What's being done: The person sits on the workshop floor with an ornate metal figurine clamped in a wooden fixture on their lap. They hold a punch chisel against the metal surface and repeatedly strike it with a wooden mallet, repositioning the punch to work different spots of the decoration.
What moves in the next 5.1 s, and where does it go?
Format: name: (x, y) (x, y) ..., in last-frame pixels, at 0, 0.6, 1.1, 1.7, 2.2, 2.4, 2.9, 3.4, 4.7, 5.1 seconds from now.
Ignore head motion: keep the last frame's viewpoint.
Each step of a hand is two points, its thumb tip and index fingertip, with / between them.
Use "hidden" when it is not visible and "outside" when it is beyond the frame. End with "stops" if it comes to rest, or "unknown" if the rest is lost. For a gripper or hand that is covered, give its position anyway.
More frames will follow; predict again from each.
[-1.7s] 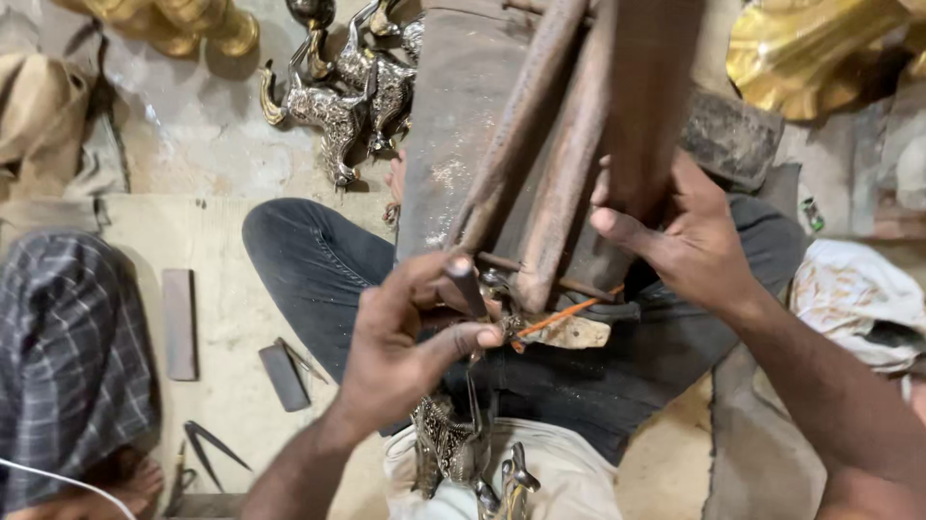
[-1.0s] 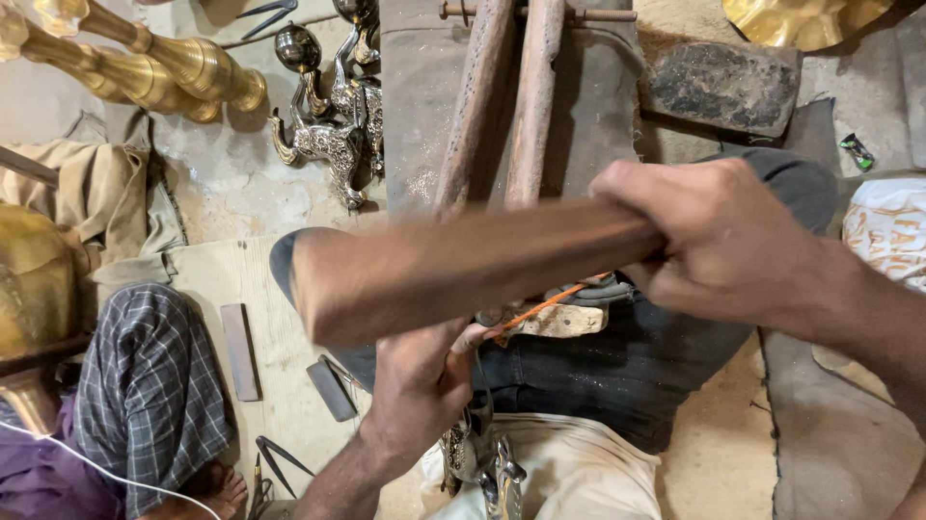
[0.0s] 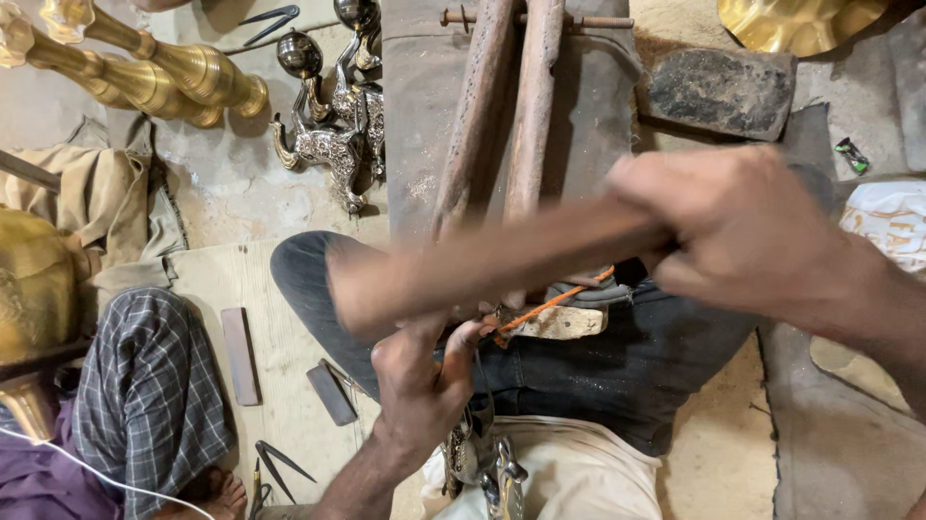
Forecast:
wooden mallet stick: (521, 253) (522, 267) (536, 260) (568, 224) (559, 226) (569, 234) (544, 210) (547, 210) (557, 221) (526, 186)
dark metal punch chisel: hidden hidden hidden (441, 317) (441, 317) (441, 318) (440, 319) (438, 320) (419, 328) (424, 322)
left hand: (470, 327)/(459, 290) (462, 331)/(469, 304) (464, 333)/(466, 299) (456, 327)/(426, 286) (458, 329)/(435, 299) (461, 334)/(421, 294) (453, 332)/(409, 294) (455, 333)/(405, 294) (453, 330)/(406, 299) (444, 331)/(404, 292)
right hand: (650, 229)/(628, 206) (658, 238)/(622, 195) (680, 248)/(631, 195) (676, 240)/(653, 178) (668, 181)/(637, 126) (698, 183)/(646, 141) (677, 164)/(618, 117) (692, 168)/(619, 105) (703, 175)/(626, 127) (642, 132)/(580, 85)

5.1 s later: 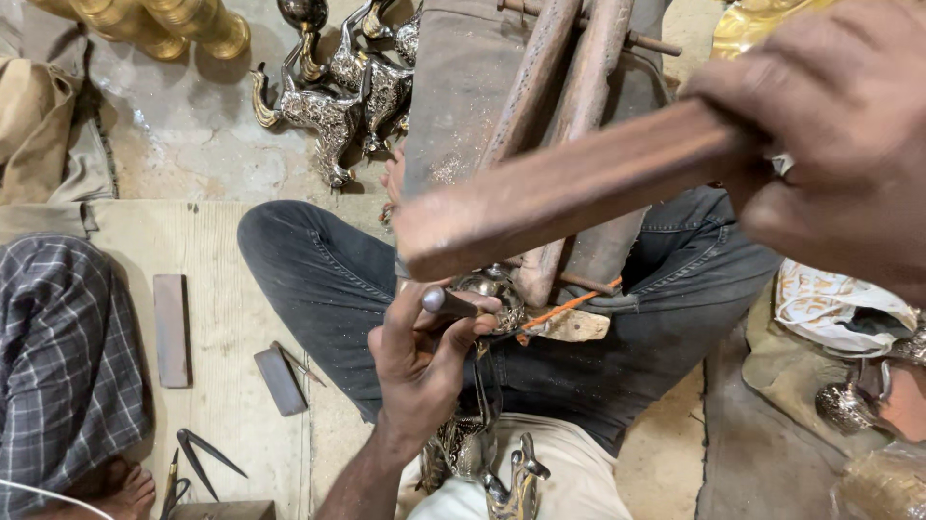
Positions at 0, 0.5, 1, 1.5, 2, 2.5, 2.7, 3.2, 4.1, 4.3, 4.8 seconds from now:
wooden mallet stick: (600, 179) (589, 188) (583, 169) (569, 174) (567, 183) (554, 185) (567, 191) (564, 199) (491, 103) (537, 163) (526, 131)
dark metal punch chisel: (454, 305) (456, 307) (453, 300) (447, 299) (450, 300) (451, 301) (453, 304) (456, 309) (438, 293) (443, 294) (439, 284)
left hand: (470, 317)/(440, 271) (477, 322)/(437, 273) (477, 313)/(431, 260) (475, 314)/(417, 261) (476, 314)/(418, 256) (478, 316)/(425, 259) (477, 317)/(427, 261) (482, 319)/(456, 277) (467, 313)/(421, 254) (471, 312)/(431, 258) (467, 309)/(425, 250)
right hand: (726, 147)/(695, 89) (738, 140)/(675, 93) (733, 122)/(680, 56) (702, 128)/(655, 74) (716, 152)/(655, 85) (721, 161)/(658, 85) (729, 157)/(664, 97) (713, 158)/(652, 99) (656, 99)/(590, 47) (669, 113)/(599, 63) (660, 97)/(607, 36)

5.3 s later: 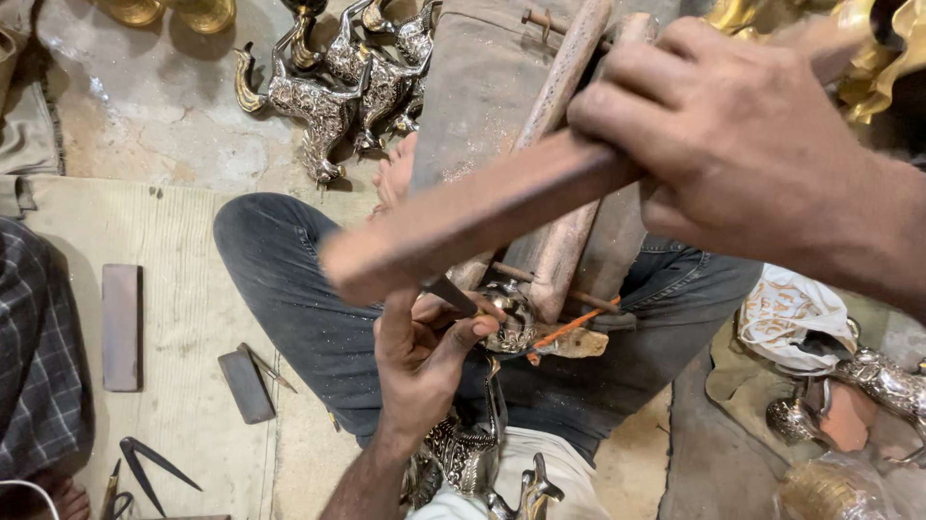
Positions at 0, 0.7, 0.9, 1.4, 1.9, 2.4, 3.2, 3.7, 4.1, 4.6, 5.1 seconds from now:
wooden mallet stick: (535, 185) (550, 185) (558, 191) (572, 194) (586, 203) (575, 122) (569, 118) (542, 170) (542, 102) (546, 86) (567, 91)
dark metal punch chisel: (454, 296) (455, 295) (459, 297) (462, 300) (461, 303) (454, 282) (450, 276) stops
left hand: (478, 320)/(422, 254) (482, 317)/(441, 249) (485, 321)/(435, 250) (490, 327)/(448, 256) (483, 322)/(445, 254) (478, 320)/(459, 247) (477, 315)/(453, 244) (475, 313)/(449, 241) (474, 313)/(451, 241) (475, 314)/(454, 241) (479, 315)/(462, 245)
right hand: (655, 164)/(596, 110) (661, 173)/(600, 123) (670, 176)/(616, 120) (692, 179)/(643, 119) (723, 195)/(669, 139) (685, 133)/(641, 71) (683, 131)/(649, 78) (663, 167)/(622, 117) (681, 167)/(642, 116) (700, 158)/(661, 105) (718, 155)/(676, 101)

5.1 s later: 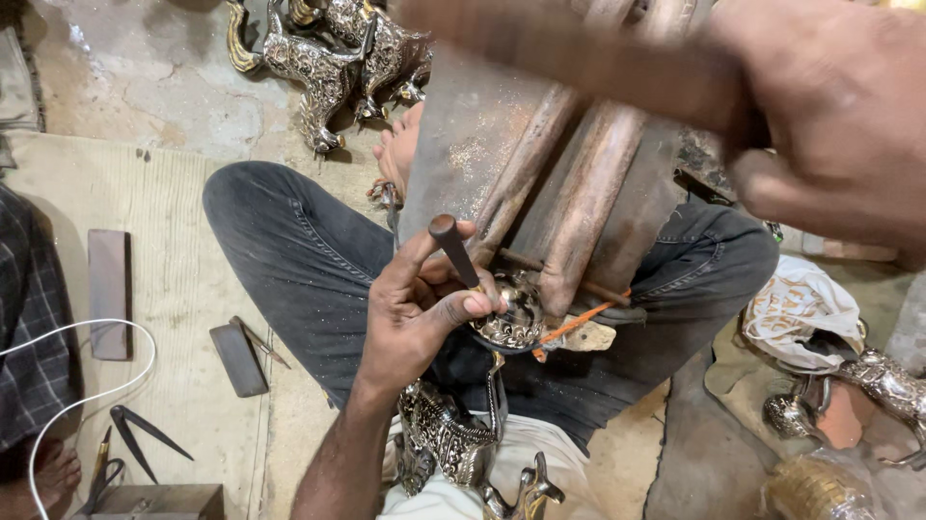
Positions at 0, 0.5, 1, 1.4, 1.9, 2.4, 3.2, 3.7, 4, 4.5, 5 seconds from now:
wooden mallet stick: (593, 58) (595, 96) (659, 25) (584, 127) (586, 133) (594, 130) (616, 178) (668, 261) (717, 256) (660, 282) (673, 279)
dark metal punch chisel: (459, 256) (447, 249) (444, 242) (447, 241) (447, 240) (450, 241) (442, 227) (611, 275) (612, 282) (605, 277) (598, 276)
left hand: (484, 300)/(468, 225) (470, 294)/(456, 217) (471, 289)/(451, 212) (474, 286)/(457, 212) (472, 286)/(459, 213) (472, 286)/(463, 215) (467, 275)/(457, 196) (562, 296)/(613, 248) (570, 311)/(615, 261) (557, 312)/(603, 266) (546, 306)/(601, 265)
right hand: (757, 137)/(716, 74) (754, 120)/(700, 54) (699, 113)/(683, 39) (733, 118)/(687, 77) (729, 137)/(671, 83) (740, 139)/(676, 75) (703, 228)/(691, 155) (626, 317)/(658, 281) (643, 315)/(674, 281) (654, 320)/(682, 277) (661, 320)/(691, 285)

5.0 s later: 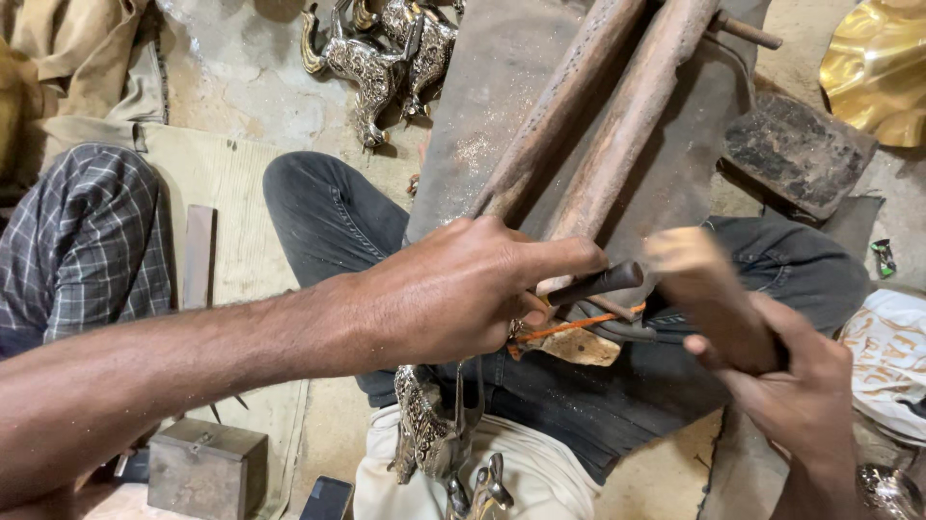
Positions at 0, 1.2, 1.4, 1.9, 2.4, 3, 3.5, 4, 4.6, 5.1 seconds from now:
wooden mallet stick: (716, 300) (852, 303) (874, 309) (818, 291) (816, 312) (914, 276) (834, 257) outside (833, 208) (911, 118)
dark metal punch chisel: (593, 285) (585, 289) (584, 291) (581, 292) (572, 289) (565, 283) (556, 277) (540, 270) (546, 264) (528, 258)
left hand: (533, 311)/(597, 273) (533, 312)/(603, 272) (525, 311)/(602, 272) (496, 298)/(611, 268) (511, 298)/(581, 264) (516, 313)/(590, 260) (508, 307)/(586, 249) (498, 315)/(583, 243) (495, 308)/(572, 237) (489, 300)/(557, 217)
right hand: (698, 346)/(738, 310) (733, 343)/(776, 294) (754, 346)/(783, 320) (755, 355)/(803, 300) (806, 353)/(844, 296) (806, 293)/(885, 228) (844, 271)/(864, 268) (873, 248)/outside (881, 212)/(915, 184) (874, 197)/(924, 119)

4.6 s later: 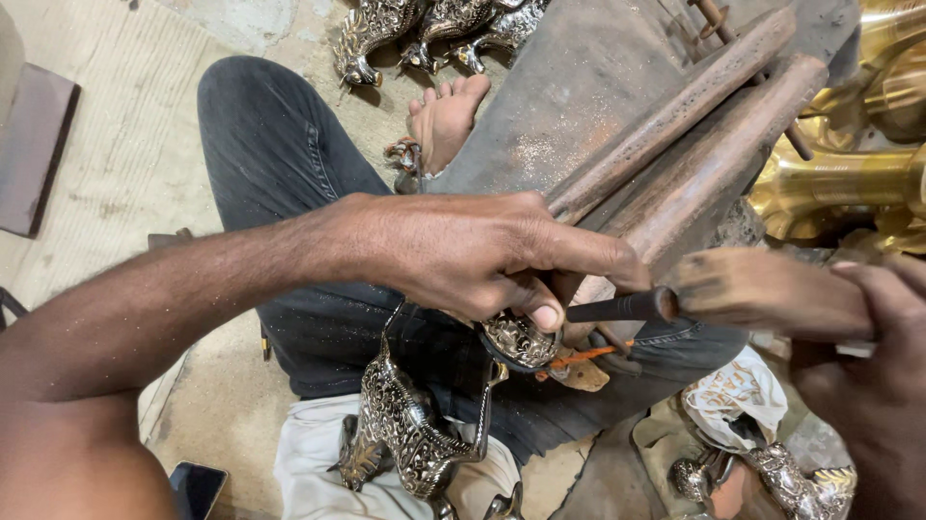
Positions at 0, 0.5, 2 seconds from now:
wooden mallet stick: (781, 296) (859, 252) outside
dark metal punch chisel: (619, 308) (607, 300) (581, 241)
left hand: (554, 337)/(648, 289) (552, 329)/(647, 269) (541, 294)/(608, 212)
right hand: (810, 308)/(843, 297) (816, 298)/(867, 256) (830, 228)/(857, 210)

